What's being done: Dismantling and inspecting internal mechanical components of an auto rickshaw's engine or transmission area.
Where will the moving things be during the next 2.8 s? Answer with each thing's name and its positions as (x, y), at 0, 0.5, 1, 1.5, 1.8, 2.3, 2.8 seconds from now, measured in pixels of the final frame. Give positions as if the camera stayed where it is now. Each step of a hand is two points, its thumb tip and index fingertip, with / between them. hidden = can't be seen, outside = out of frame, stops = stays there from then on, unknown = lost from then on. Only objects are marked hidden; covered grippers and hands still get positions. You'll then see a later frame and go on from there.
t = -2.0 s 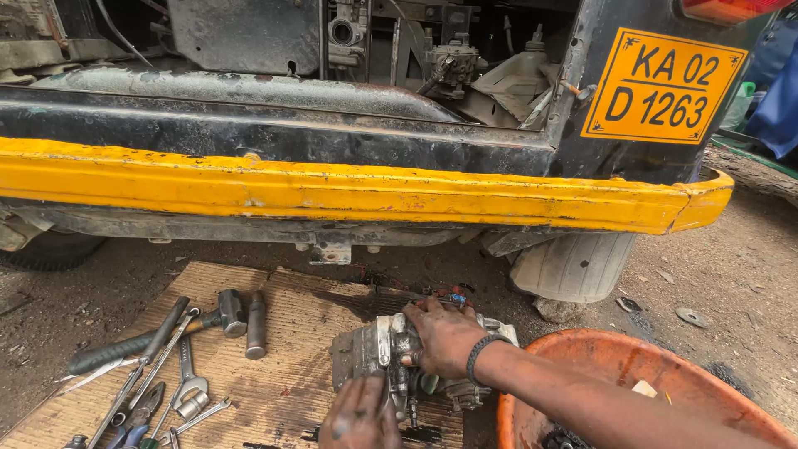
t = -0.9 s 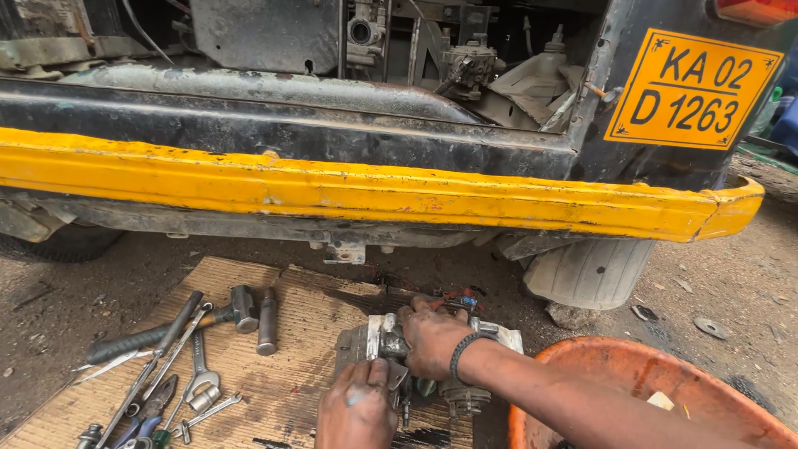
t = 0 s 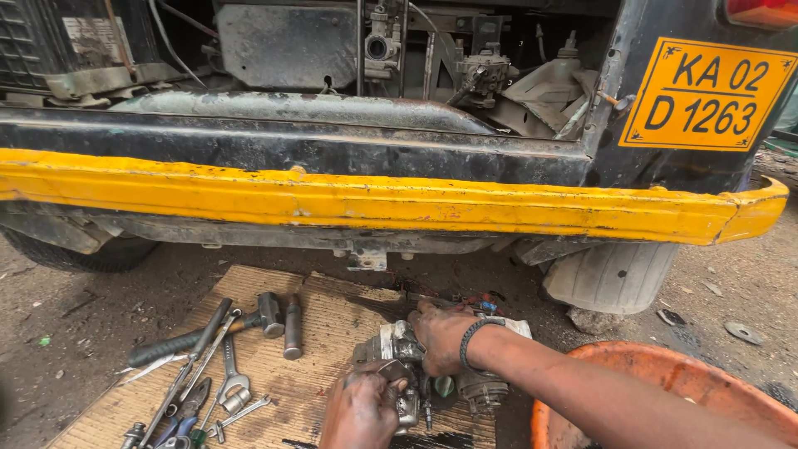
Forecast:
metal engine casing: (430, 368) (421, 368) (411, 382) (407, 387) (409, 391) (411, 380) (407, 378)
small piece of sandpaper: (393, 370) (396, 393) hidden hidden hidden hidden hidden
left hand: (378, 395)/(393, 377) (374, 402)/(400, 378) (352, 415)/(369, 391) (363, 431)/(380, 385) (376, 435)/(385, 408) (366, 411)/(374, 394) (345, 392)/(360, 393)
right hand: (438, 363)/(418, 320) (429, 361)/(409, 320) (393, 386)/(376, 353) (414, 386)/(360, 340) (430, 396)/(397, 354) (423, 379)/(397, 337) (413, 385)/(402, 338)

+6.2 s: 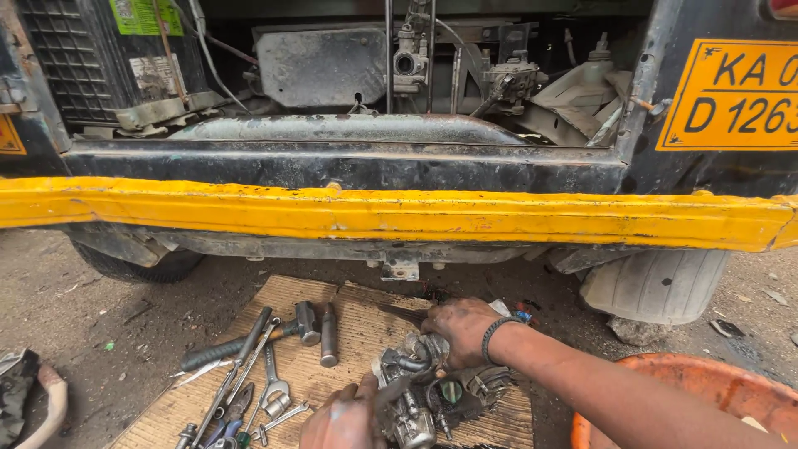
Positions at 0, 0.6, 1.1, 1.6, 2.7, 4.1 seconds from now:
left hand: (362, 416)/(369, 394) (397, 405)/(400, 401) (373, 422)/(381, 403) (372, 415)/(370, 408) (352, 383)/(369, 368) (361, 403)/(369, 385)

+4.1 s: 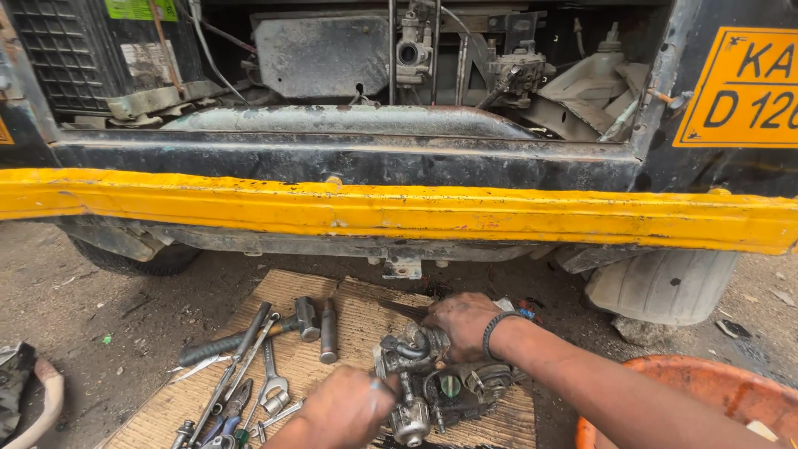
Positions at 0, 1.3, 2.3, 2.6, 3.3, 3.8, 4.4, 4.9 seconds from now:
small piece of sandpaper: hidden (383, 394) (369, 393) (365, 393) hidden hidden hidden hidden
left hand: (370, 403)/(378, 384) (394, 415)/(384, 409) (391, 423)/(388, 411) (379, 424)/(371, 407) (409, 424)/(393, 415) (425, 425)/(416, 438) (389, 419)/(390, 421) (395, 408)/(396, 410)

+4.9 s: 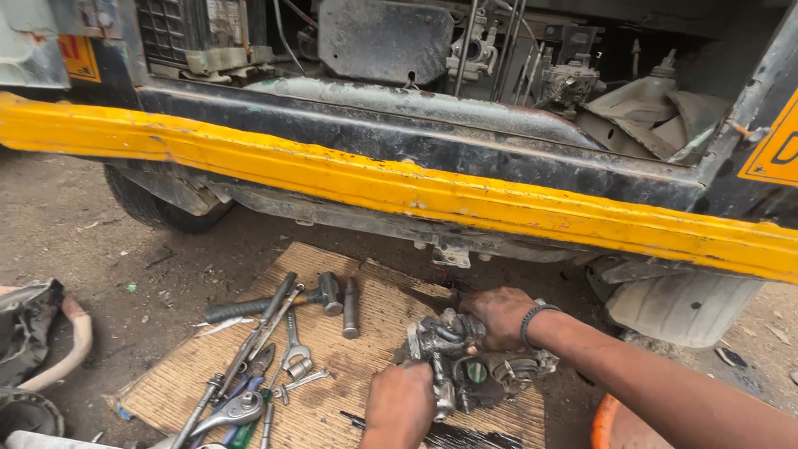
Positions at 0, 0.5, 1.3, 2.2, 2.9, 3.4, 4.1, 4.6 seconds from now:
metal engine casing: (469, 362) (513, 368) (551, 383) (531, 383) (540, 382) (537, 384) (544, 386) (542, 390)
left hand: (421, 385)/(420, 387) (422, 412)/(426, 416) (494, 369)/(495, 364) (485, 389)/(490, 386) (490, 363)/(488, 360) (481, 359)/(484, 355) (507, 390)/(507, 393) (498, 368)/(494, 373)
right hand: (483, 347)/(466, 312) (562, 375)/(551, 313) (606, 377)/(583, 299) (539, 400)/(532, 326) (543, 396)/(537, 326) (544, 404)/(534, 330) stops

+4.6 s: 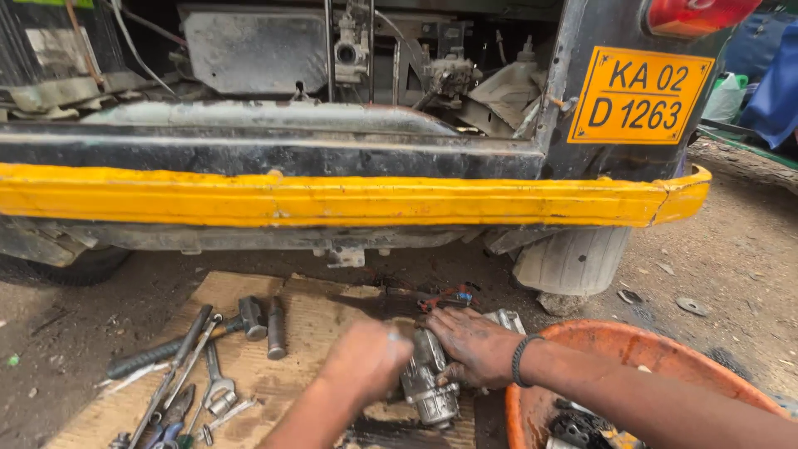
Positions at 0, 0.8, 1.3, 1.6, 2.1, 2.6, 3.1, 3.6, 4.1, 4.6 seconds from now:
left hand: (394, 360)/(392, 366) (380, 387)/(384, 368) (397, 412)/(400, 400) (402, 404)/(408, 381) (413, 407)/(413, 410) (417, 400)/(417, 409) (388, 377)/(395, 364) (429, 419)/(423, 424) (392, 372)/(374, 364) (403, 351)/(383, 344)
right hand: (444, 381)/(429, 318) (447, 381)/(428, 320) (449, 381)/(432, 321) (450, 380)/(432, 320) (454, 380)/(433, 322) (454, 382)/(433, 325) (462, 385)/(441, 323) (462, 393)/(437, 327) (455, 395)/(435, 324) (449, 403)/(433, 330)

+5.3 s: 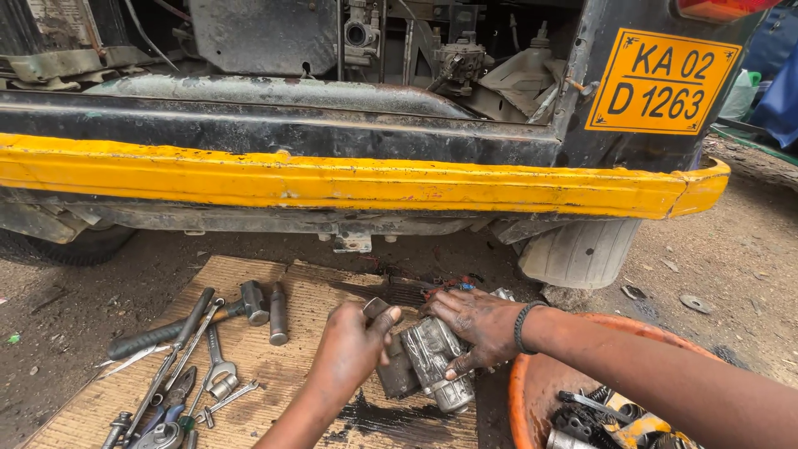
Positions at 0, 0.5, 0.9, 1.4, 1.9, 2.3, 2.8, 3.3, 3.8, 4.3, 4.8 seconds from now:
small piece of sandpaper: (375, 308) (402, 320) (380, 325) (405, 371) (432, 420) (421, 422) (417, 378) (399, 332) (396, 319) (409, 346) (424, 377)
left hand: (401, 319)/(396, 331) (393, 332)/(401, 319) (396, 332)/(402, 335) (412, 384)/(428, 375) (425, 396)/(430, 385) (411, 396)/(416, 386) (406, 376)/(412, 356) (387, 348)/(397, 322) (391, 344)/(394, 335) (401, 367)/(405, 336) (408, 376)/(415, 363)

